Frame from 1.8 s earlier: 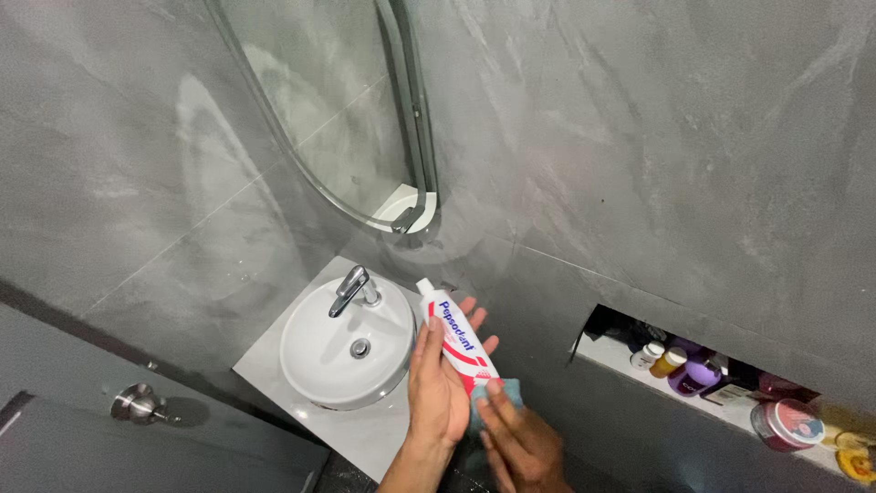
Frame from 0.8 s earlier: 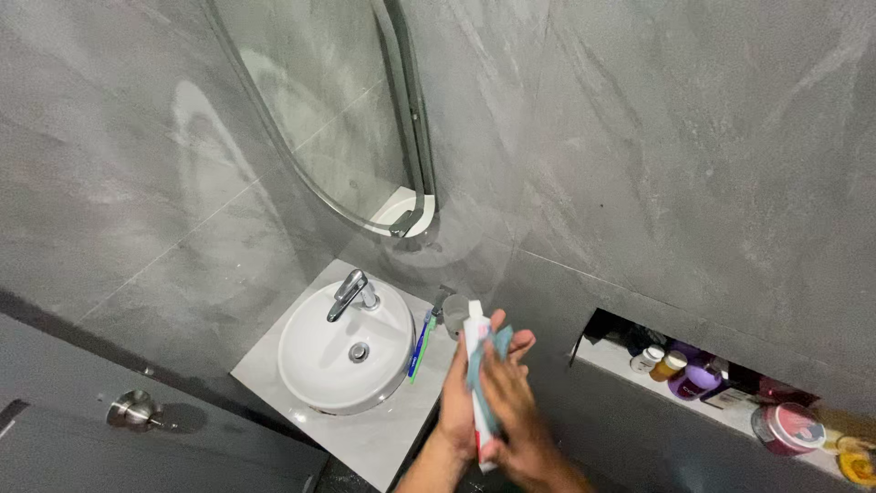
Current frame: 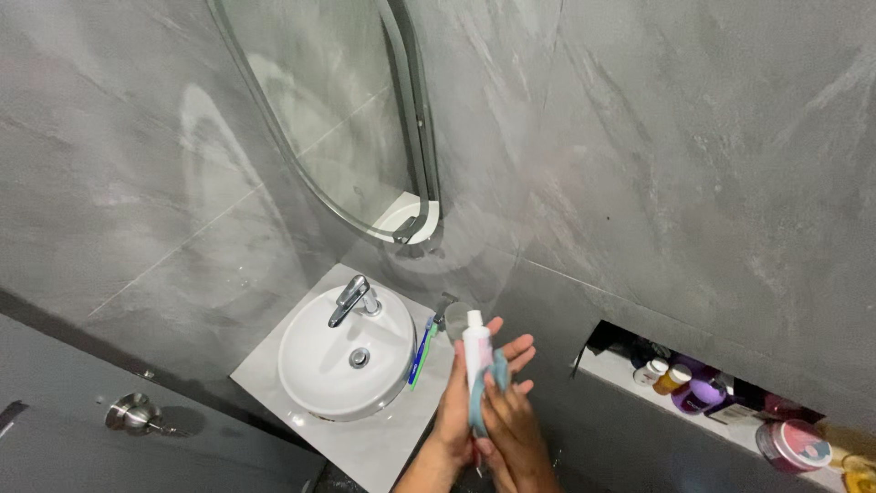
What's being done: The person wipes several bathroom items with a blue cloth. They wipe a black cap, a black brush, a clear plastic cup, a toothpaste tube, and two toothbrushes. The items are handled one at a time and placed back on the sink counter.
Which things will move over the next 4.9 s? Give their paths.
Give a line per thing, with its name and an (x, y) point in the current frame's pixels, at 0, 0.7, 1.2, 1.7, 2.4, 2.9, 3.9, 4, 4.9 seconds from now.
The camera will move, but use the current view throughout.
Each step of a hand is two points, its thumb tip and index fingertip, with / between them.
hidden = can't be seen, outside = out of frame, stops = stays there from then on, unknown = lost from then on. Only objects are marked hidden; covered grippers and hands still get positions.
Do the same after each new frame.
white and red toothpaste tube: (478, 373) (477, 364) (516, 391) (455, 321) (455, 305) stops
blue cloth: (487, 388) (494, 414) (519, 473) (490, 398) (464, 395) (455, 415) (442, 379) (427, 398) (426, 370)
green toothbrush: (426, 355) (426, 355) (426, 355) (426, 355) (426, 355) (426, 355) (423, 360) (408, 365) (420, 340)
left hand: (454, 341)/(499, 322) (469, 339)/(474, 304) (521, 408)/(517, 389) (457, 320)/(457, 312) (451, 306)/(450, 299) (425, 319)/(431, 312) (409, 387)/(417, 380) (411, 377)/(417, 370) (423, 374)/(425, 370)
right hand: (480, 436)/(478, 389) (480, 437)/(490, 397) (516, 442)/(520, 440) (485, 366)/(488, 380) (464, 366)/(465, 383) (451, 390)/(457, 404) (432, 364)/(445, 364) (425, 371)/(432, 373) (431, 360)/(438, 350)

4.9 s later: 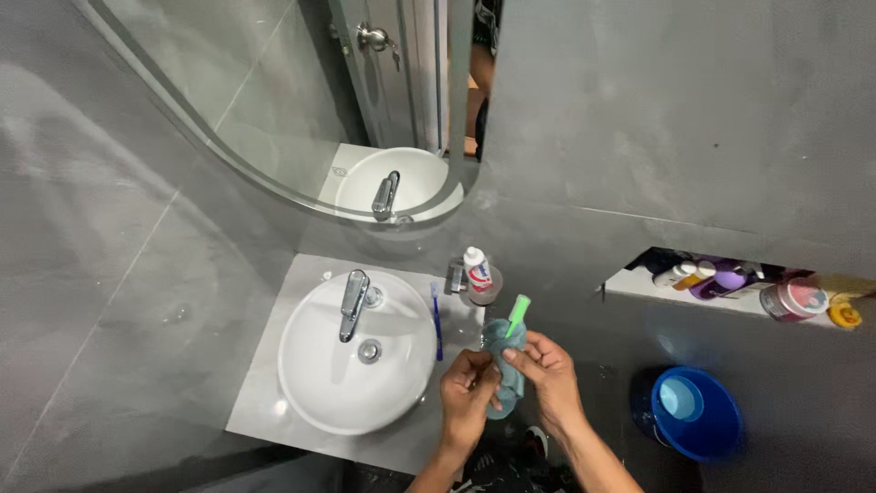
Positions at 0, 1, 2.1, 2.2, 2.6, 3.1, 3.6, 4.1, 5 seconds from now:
blue cloth: (504, 364) (678, 399) (683, 344) (673, 346) (667, 329) (644, 330) (619, 333) (585, 340) (592, 360)
green toothbrush: (508, 342) (713, 392) (736, 333) (727, 319) (715, 328) (684, 330) (664, 332) (639, 308) (597, 334)
left hand: (497, 367)/(495, 361) (638, 382)/(649, 399) (656, 366)/(652, 368) (646, 358)/(639, 368) (654, 365)/(648, 352) (621, 366)/(625, 353) (615, 370)/(609, 369) (588, 368)/(584, 356) (583, 329)/(578, 313)
right hand: (508, 352)/(505, 337) (697, 360)/(651, 356) (699, 331)/(663, 328) (689, 340)/(651, 323) (690, 296)/(657, 304) (665, 298)/(633, 301) (636, 310)/(613, 309) (597, 335)/(576, 333) (595, 340)/(574, 352)

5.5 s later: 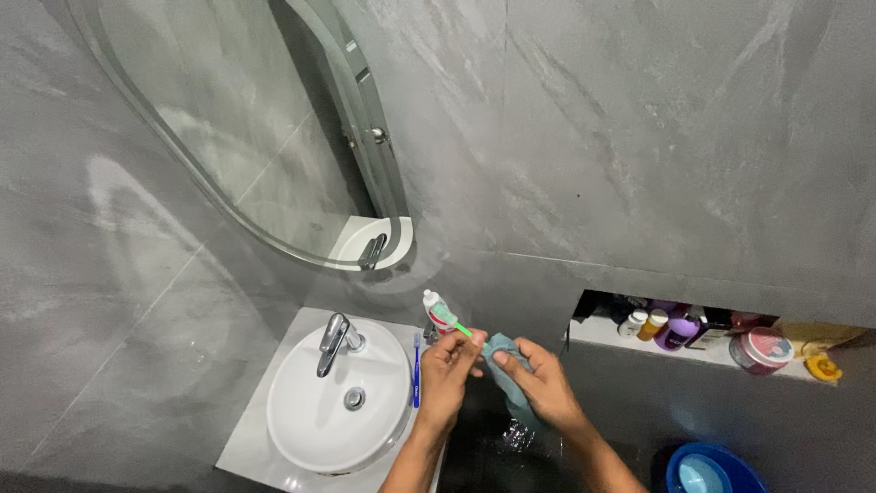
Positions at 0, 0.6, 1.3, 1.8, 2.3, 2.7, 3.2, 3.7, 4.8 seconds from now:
blue cloth: (508, 374) (502, 330) (507, 344) (493, 317) (492, 322) (482, 307) (510, 319) (502, 358) (518, 349)
green toothbrush: (472, 337) (483, 339) (493, 353) (490, 357) (478, 342) (474, 346) (467, 341) (482, 345) (494, 356)
left hand: (476, 338)/(485, 337) (466, 326)/(475, 333) (486, 337)/(486, 319) (496, 351)/(496, 326) (483, 344)/(473, 317) (479, 349)/(472, 328) (474, 347)/(463, 320) (484, 358)/(481, 334) (502, 362)/(494, 337)
right hand: (501, 355)/(494, 361) (519, 334)/(502, 314) (530, 356)/(516, 336) (514, 330)/(506, 302) (508, 337)/(502, 312) (490, 336)/(480, 317) (505, 333)/(500, 323) (506, 308)/(507, 302) (504, 340)/(507, 330)

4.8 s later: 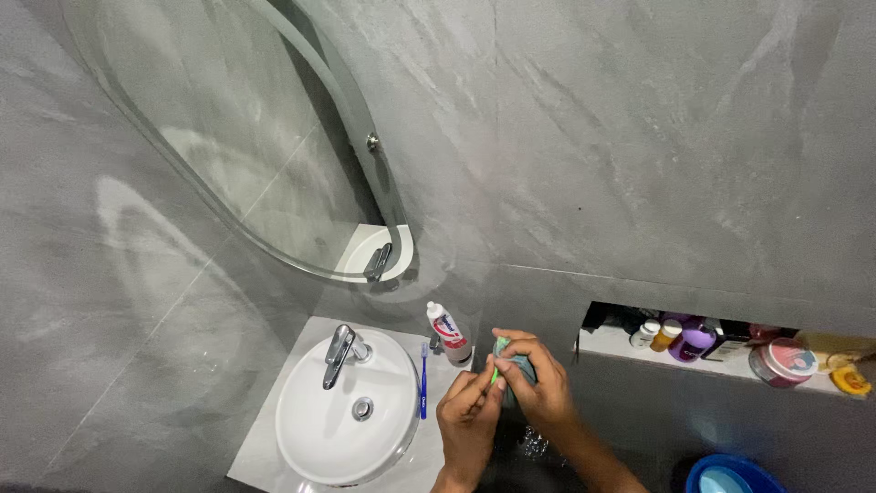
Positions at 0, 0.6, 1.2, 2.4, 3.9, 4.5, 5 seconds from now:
blue cloth: (517, 370) (540, 385) (557, 371) (574, 387) (472, 352) (441, 378) (453, 427)
green toothbrush: (494, 375) (512, 376) (533, 385) (548, 383) (437, 336) stops
blue toothbrush: (423, 382) (423, 382) (423, 382) (423, 382) (423, 382) (423, 382) (442, 406)
left hand: (501, 382)/(493, 356) (520, 390)/(511, 362) (543, 395)/(533, 363) (549, 399)/(549, 389) (425, 412)/(428, 402) (421, 424)/(421, 412) (413, 417)/(416, 405)
right hand: (502, 360)/(506, 350) (535, 351)/(532, 347) (544, 381)/(544, 373) (558, 388)/(548, 375) (461, 349)/(468, 340) (430, 370)/(440, 372) (438, 398)/(449, 402)

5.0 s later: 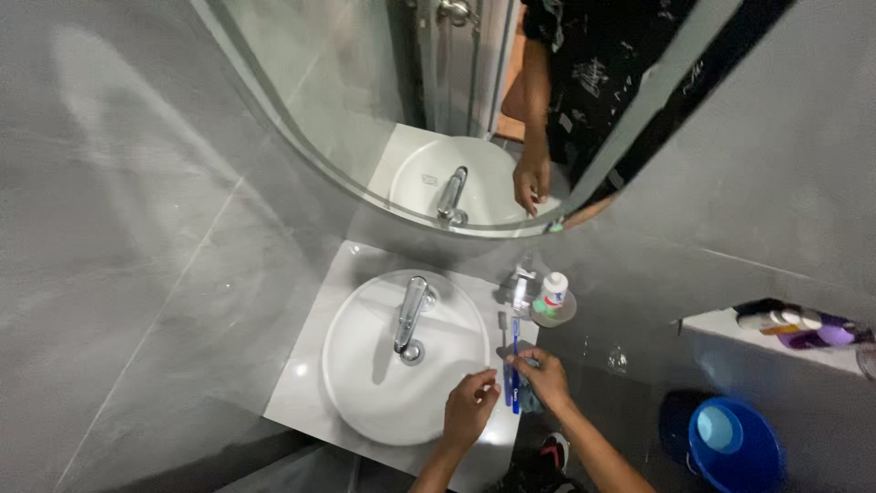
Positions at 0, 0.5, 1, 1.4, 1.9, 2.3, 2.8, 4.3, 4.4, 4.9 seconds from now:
blue cloth: (528, 390) (562, 423) (608, 396) (659, 408) (738, 393) (763, 394) (770, 401) outside outside outside
blue toothbrush: (515, 366) (552, 383) (604, 379) (662, 415) (725, 405) (758, 410) (777, 414) (803, 470) (792, 469) (732, 466)
left hand: (498, 388)/(495, 371) (551, 397)/(548, 364) (607, 413)/(601, 385) (665, 435)/(662, 405) (704, 418)/(702, 395) (734, 423)/(731, 402) (765, 431)/(754, 405) (793, 456)/(791, 445) (771, 442)/(772, 430) (710, 443)/(718, 431)
right hand: (511, 358)/(518, 359) (555, 372)/(549, 374) (603, 402)/(604, 371) (662, 377)/(646, 382) (757, 411)/(700, 376) (790, 404)/(746, 380) (771, 405)/(744, 388) outside/(762, 492) outside outside

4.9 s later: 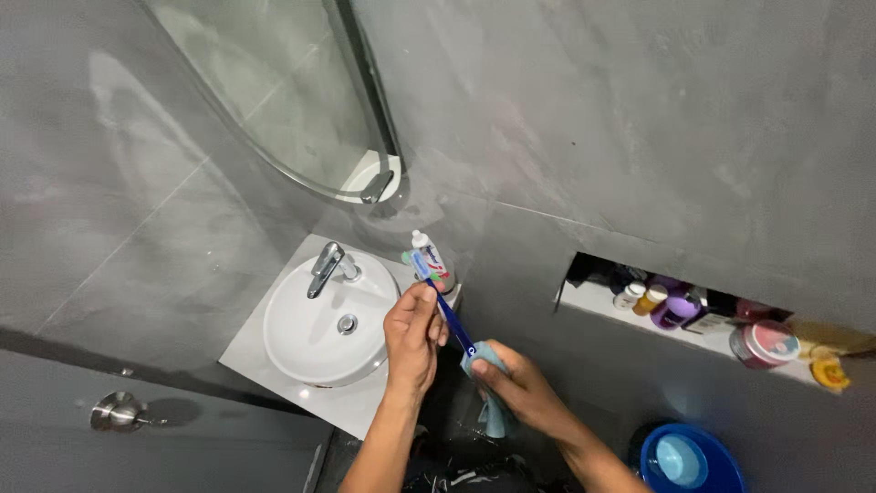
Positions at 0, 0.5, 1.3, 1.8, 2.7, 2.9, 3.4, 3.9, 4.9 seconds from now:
blue cloth: (487, 381) (467, 373) (435, 316) (400, 315) (348, 294) (349, 296) (378, 291) (380, 287) (415, 320)
blue toothbrush: (448, 314) (407, 269) (431, 289) (394, 289) (348, 277) (355, 272) (385, 285) (372, 270) (353, 310)
left hand: (429, 293)/(444, 292) (412, 283)/(430, 283) (416, 312)/(434, 335) (382, 314)/(405, 334) (336, 312)/(358, 327) (345, 312)/(350, 322) (367, 332)/(362, 301) (342, 325)/(344, 283) (348, 290)/(372, 299)
right hand: (477, 359)/(475, 373) (455, 358)/(454, 364) (431, 278)/(410, 291) (390, 289)/(376, 301) (344, 275)/(333, 282) (347, 285)/(336, 289) (383, 262)/(374, 266) (371, 287)/(366, 272) (437, 305)/(446, 268)

